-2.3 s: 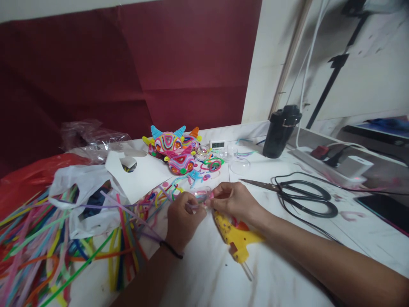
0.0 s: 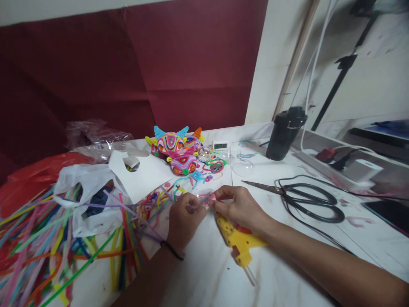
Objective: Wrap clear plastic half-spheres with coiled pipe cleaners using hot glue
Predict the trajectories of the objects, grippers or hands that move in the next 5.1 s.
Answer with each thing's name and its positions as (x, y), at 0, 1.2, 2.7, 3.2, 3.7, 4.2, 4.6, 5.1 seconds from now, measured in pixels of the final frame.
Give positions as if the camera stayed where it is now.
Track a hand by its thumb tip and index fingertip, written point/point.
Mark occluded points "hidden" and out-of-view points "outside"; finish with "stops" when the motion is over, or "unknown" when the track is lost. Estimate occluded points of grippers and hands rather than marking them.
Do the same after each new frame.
yellow hot glue gun: (236, 240) (236, 240) (251, 246) (246, 237) stops
pink pipe cleaner: (212, 199) hidden (232, 198) stops

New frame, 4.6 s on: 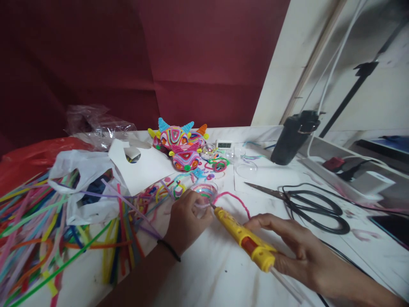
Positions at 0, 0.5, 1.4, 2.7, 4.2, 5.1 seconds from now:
clear half-sphere wrapped with pipe cleaners: (204, 194) (205, 194) (205, 195) (205, 196) (207, 198) (211, 199)
yellow hot glue gun: (247, 240) (248, 238) (247, 240) (248, 238) (241, 260) (241, 260)
pink pipe cleaner: (235, 197) (236, 197) (236, 198) (235, 199) (233, 202) (252, 227)
right hand: (260, 253)/(247, 233) (263, 251)/(250, 232) (263, 253)/(250, 234) (263, 247)/(254, 232) (251, 232)/(235, 220) (216, 197)/(226, 200)

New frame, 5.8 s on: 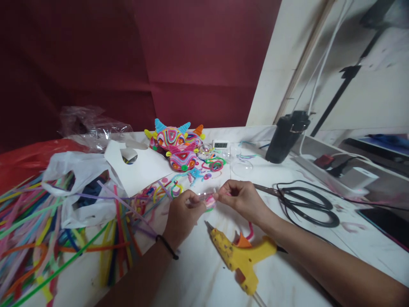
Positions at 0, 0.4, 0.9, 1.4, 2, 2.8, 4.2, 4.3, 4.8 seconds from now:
clear half-sphere wrapped with pipe cleaners: (208, 199) (209, 200) (212, 199) (212, 199) (210, 199) (209, 203) (215, 210) stops
pink pipe cleaner: (250, 225) (252, 216) (259, 215) (261, 215) (263, 212) (265, 214) (251, 219) (250, 218) (246, 222)
left hand: (204, 202)/(197, 206) (202, 200)/(195, 204) (202, 197)/(194, 205) (202, 194)/(193, 201) (198, 194)/(192, 193) (194, 198)/(192, 197) (200, 206)/(196, 209) stops
right hand: (214, 196)/(221, 199) (219, 194)/(223, 195) (222, 192)/(225, 192) (227, 190)/(226, 190) (227, 192)/(228, 192) (228, 195)/(220, 189) (233, 208)/(230, 207) (234, 208)/(230, 206) (234, 211)/(229, 207)

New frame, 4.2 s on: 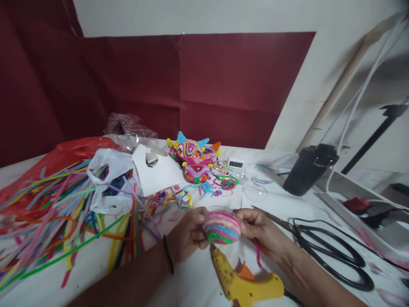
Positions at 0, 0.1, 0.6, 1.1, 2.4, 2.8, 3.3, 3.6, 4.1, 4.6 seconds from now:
pink pipe cleaner: (257, 245) (256, 244) (252, 247) (251, 246) (253, 245) (263, 246) (248, 237) (240, 233) (229, 226) (231, 219)
left hand: (207, 219)/(203, 221) (208, 219)/(204, 222) (207, 221)/(205, 222) (207, 223)/(206, 222) (207, 209)/(211, 214) (215, 214)/(218, 208) (223, 233)/(225, 231) (221, 233)/(219, 233) (215, 229)/(212, 227) (213, 219)/(204, 219)
right hand: (240, 228)/(237, 227) (241, 229)/(237, 227) (241, 232)/(236, 228) (240, 231)/(237, 228) (241, 228)/(240, 229) (231, 230)/(235, 230) (223, 236)/(226, 236) (223, 234)/(226, 234) (228, 230)/(227, 227) (231, 223)/(227, 220)

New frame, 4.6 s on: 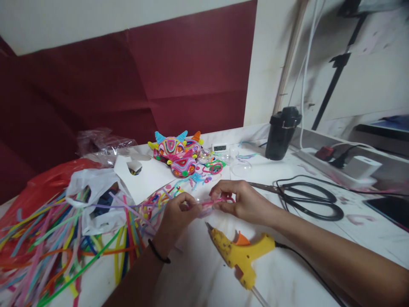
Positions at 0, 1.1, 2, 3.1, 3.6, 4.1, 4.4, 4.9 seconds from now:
clear half-sphere wrapped with pipe cleaners: (206, 206) (203, 206) (197, 192) (202, 193) (204, 194) stops
yellow hot glue gun: (238, 254) (238, 254) (233, 259) (251, 238) stops
pink pipe cleaner: (217, 201) (210, 200) (214, 194) (223, 197) (225, 201) stops
right hand: (218, 205)/(213, 203) (217, 191)/(216, 197) (248, 265)/(230, 261) (266, 251)/(258, 234) (266, 249)/(256, 234) (269, 246)/(260, 233) (269, 248)/(261, 234) (271, 243)/(264, 230)

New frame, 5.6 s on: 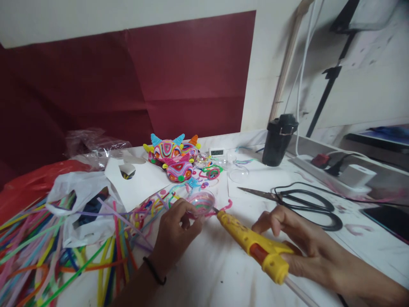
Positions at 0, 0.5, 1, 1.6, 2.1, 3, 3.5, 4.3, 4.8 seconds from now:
clear half-sphere wrapped with pipe cleaners: (201, 204) (201, 203) (202, 204) (202, 204) (200, 204) (199, 205) (202, 207) (206, 211) (209, 215)
yellow hot glue gun: (254, 244) (253, 251) (250, 256) (255, 241) (255, 232) (241, 226) stops
pink pipe cleaner: (224, 208) (224, 211) (224, 212) (220, 213) (215, 210) (216, 203) (211, 207) (212, 208) (216, 212)
left hand: (199, 217)/(196, 220) (199, 216)/(197, 220) (201, 218)/(198, 221) (198, 219)/(195, 221) (194, 215)/(190, 218) (194, 213)/(187, 215) (195, 214)/(189, 216) stops
right hand: (277, 255)/(271, 238) (278, 264)/(268, 245) (275, 269)/(268, 249) (277, 252)/(272, 235) (272, 241)/(273, 224) (245, 221)/(238, 203) (217, 203)/(220, 210) (217, 206)/(222, 205) (226, 208)/(226, 205)

